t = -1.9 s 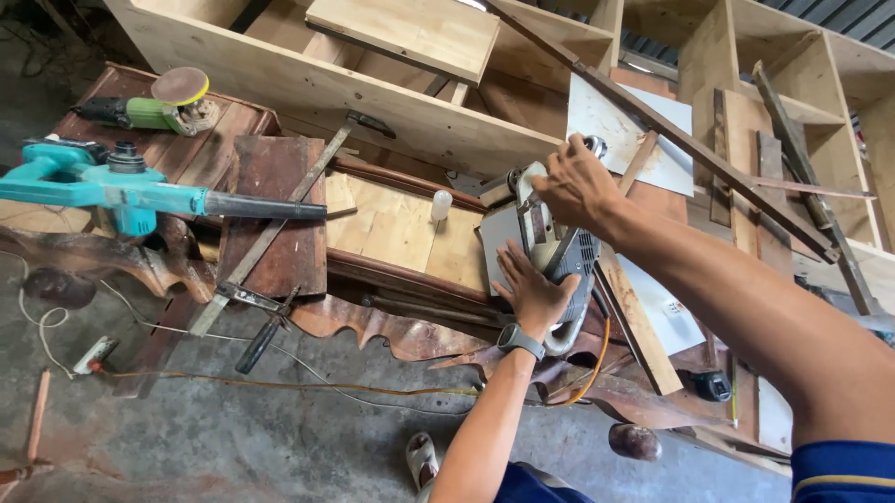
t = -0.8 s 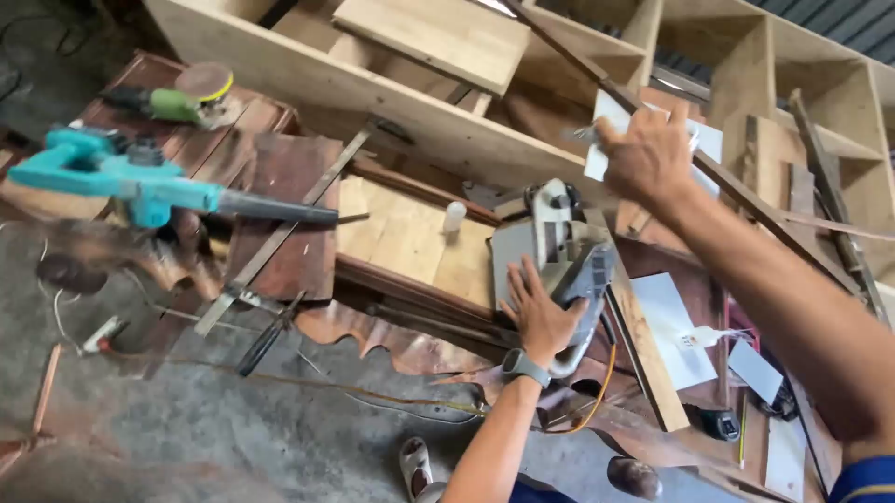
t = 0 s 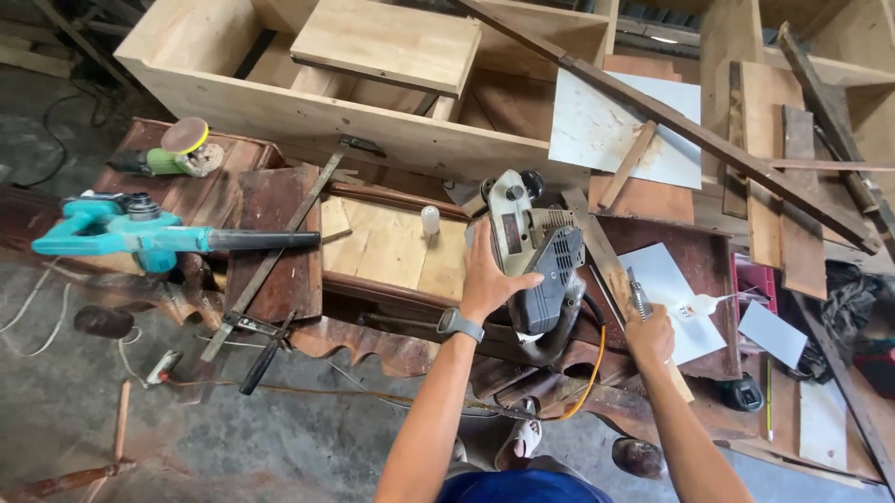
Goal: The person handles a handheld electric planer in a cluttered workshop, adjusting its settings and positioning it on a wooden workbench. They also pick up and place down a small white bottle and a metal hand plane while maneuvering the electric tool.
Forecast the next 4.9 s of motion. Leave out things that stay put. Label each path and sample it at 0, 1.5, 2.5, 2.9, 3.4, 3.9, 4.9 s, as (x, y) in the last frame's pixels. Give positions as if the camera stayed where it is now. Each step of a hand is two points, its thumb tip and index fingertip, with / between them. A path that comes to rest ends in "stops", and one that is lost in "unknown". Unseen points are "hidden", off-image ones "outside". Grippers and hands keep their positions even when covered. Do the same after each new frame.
small white glue bottle: (702, 305) (711, 304) (520, 306) (515, 301) (513, 297) (514, 294) (513, 283)
left hand: (545, 282)/(486, 217) (544, 277)/(493, 216) (491, 223)/(494, 202) (480, 225)/(513, 185) (483, 233)/(514, 186) stops
right hand: (631, 309)/(648, 308) (686, 296)/(724, 304) (497, 310)/(528, 302) (499, 299)/(521, 294) (496, 297)/(516, 294) (492, 293)/(512, 292) (497, 283)/(516, 289)

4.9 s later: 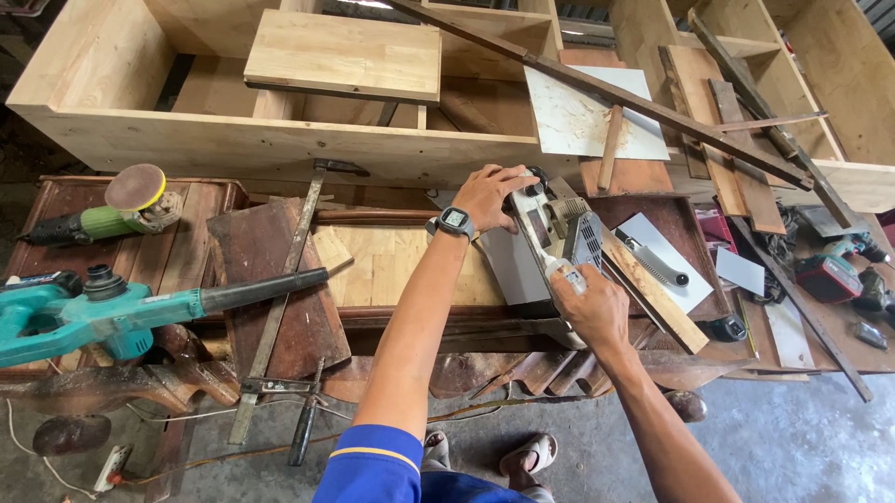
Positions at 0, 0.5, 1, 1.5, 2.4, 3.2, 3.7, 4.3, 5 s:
small white glue bottle: (566, 277) (567, 274) (565, 275) (570, 281) (575, 303) (582, 322) (588, 331) (598, 341) (565, 273)
right hand: (554, 280)/(566, 282) (553, 279)/(567, 282) (552, 280)/(567, 284) (555, 286)/(569, 291) (557, 306)/(573, 312) (563, 324)/(581, 334) (572, 333)/(589, 343) (580, 343)/(594, 353) (549, 274)/(561, 273)

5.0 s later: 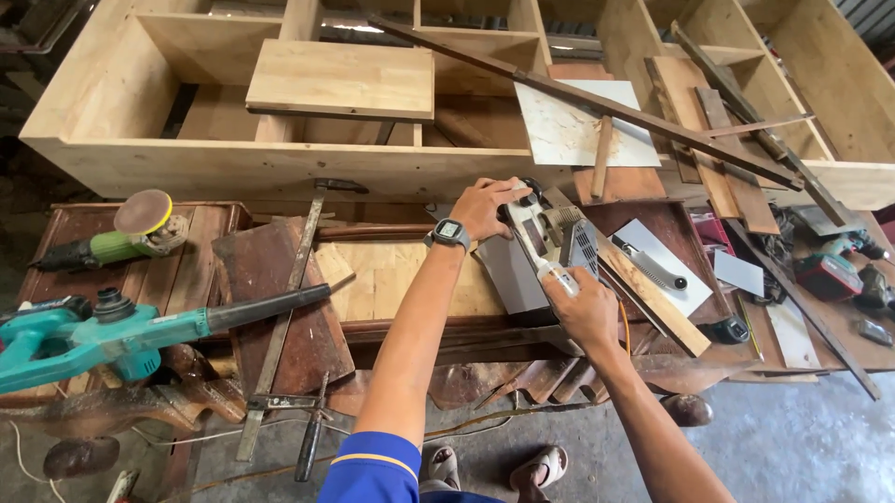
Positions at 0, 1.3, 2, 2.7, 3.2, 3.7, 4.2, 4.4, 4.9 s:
belt sander (planer-like power tool): (554, 247) (553, 248) (552, 245) (552, 245) (558, 265) (568, 264) (575, 262) stops
small white glue bottle: (561, 281) (558, 275) (557, 272) (563, 278) (681, 341) (722, 320) (692, 258) (689, 250) (687, 250)
right hand: (545, 282)/(557, 281) (540, 278)/(554, 284) (537, 274)/(554, 283) (543, 279)/(557, 284) (668, 342)/(681, 331) (705, 319)/(733, 318) (676, 261)/(699, 255) (671, 257)/(693, 247) (671, 257)/(695, 246)

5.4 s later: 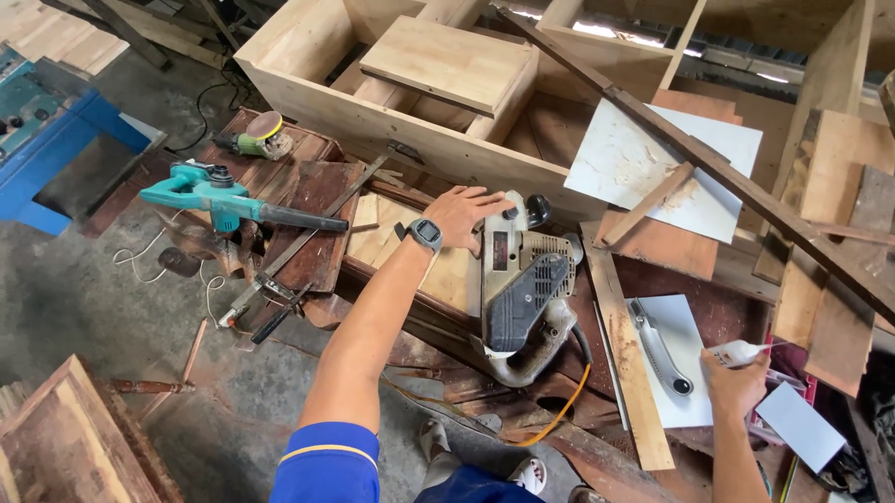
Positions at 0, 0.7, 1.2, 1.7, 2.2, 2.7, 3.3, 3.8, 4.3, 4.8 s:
left hand: (478, 256)/(514, 205) (489, 241)/(519, 205) (475, 230)/(461, 189) (510, 281)/(480, 221) (506, 285)/(477, 231) (508, 287)/(478, 238) (511, 289)/(479, 240) (509, 289)/(476, 232) (504, 287)/(476, 235) (509, 286)/(466, 257)
right hand: (705, 351)/(762, 353) (716, 358)/(760, 368) (721, 350)/(769, 363) (733, 348)/(766, 353) (717, 360)/(779, 368) (710, 355)/(774, 361) (713, 352)/(775, 357) stops

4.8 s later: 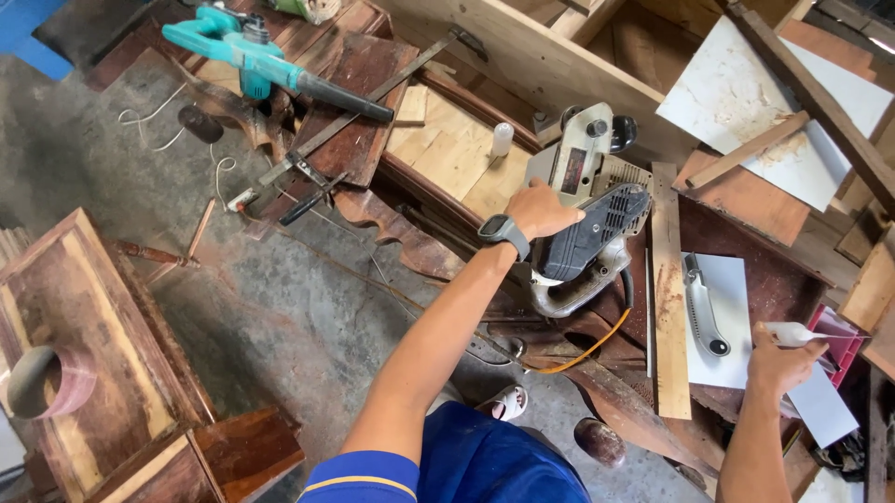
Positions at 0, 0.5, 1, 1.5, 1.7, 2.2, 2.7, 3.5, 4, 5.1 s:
small white glue bottle: (787, 334) (681, 378) (510, 340) (511, 319) (510, 318) (513, 314) (516, 311) (513, 311) (514, 311) (556, 371)
left hand: (582, 213)/(533, 175) (586, 228)/(530, 165) (583, 240)/(527, 180) (584, 249)/(548, 153) (581, 243)/(536, 155) (582, 242)/(546, 156) stops
right hand: (759, 326)/(819, 343) (665, 376)/(686, 368) (499, 341)/(513, 341) (499, 316)/(514, 322) (499, 318)/(512, 323) (502, 314)/(514, 319) (503, 310)/(515, 316) (501, 310)/(512, 316) (504, 311)/(512, 316) (540, 367)/(573, 375)

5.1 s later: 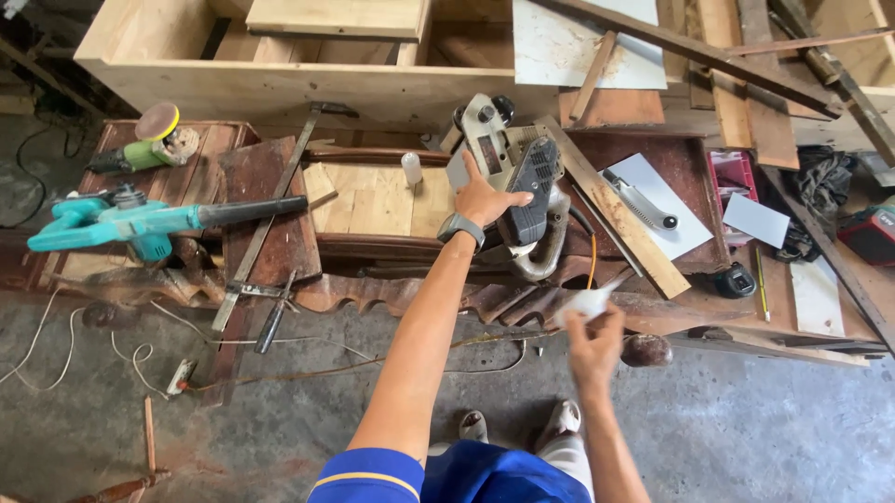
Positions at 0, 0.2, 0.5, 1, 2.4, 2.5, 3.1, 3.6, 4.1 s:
small white glue bottle: (582, 307) (650, 290) (688, 282) (701, 250) (690, 238) (693, 238) (696, 208) (556, 154) (550, 160)
right hand: (568, 312)/(596, 302) (635, 295)/(657, 289) (673, 281)/(699, 278) (673, 247)/(713, 245) (667, 245)/(705, 238) (667, 243)/(705, 238) (665, 217)/(698, 207) (548, 174)/(563, 145) (544, 166)/(556, 148)

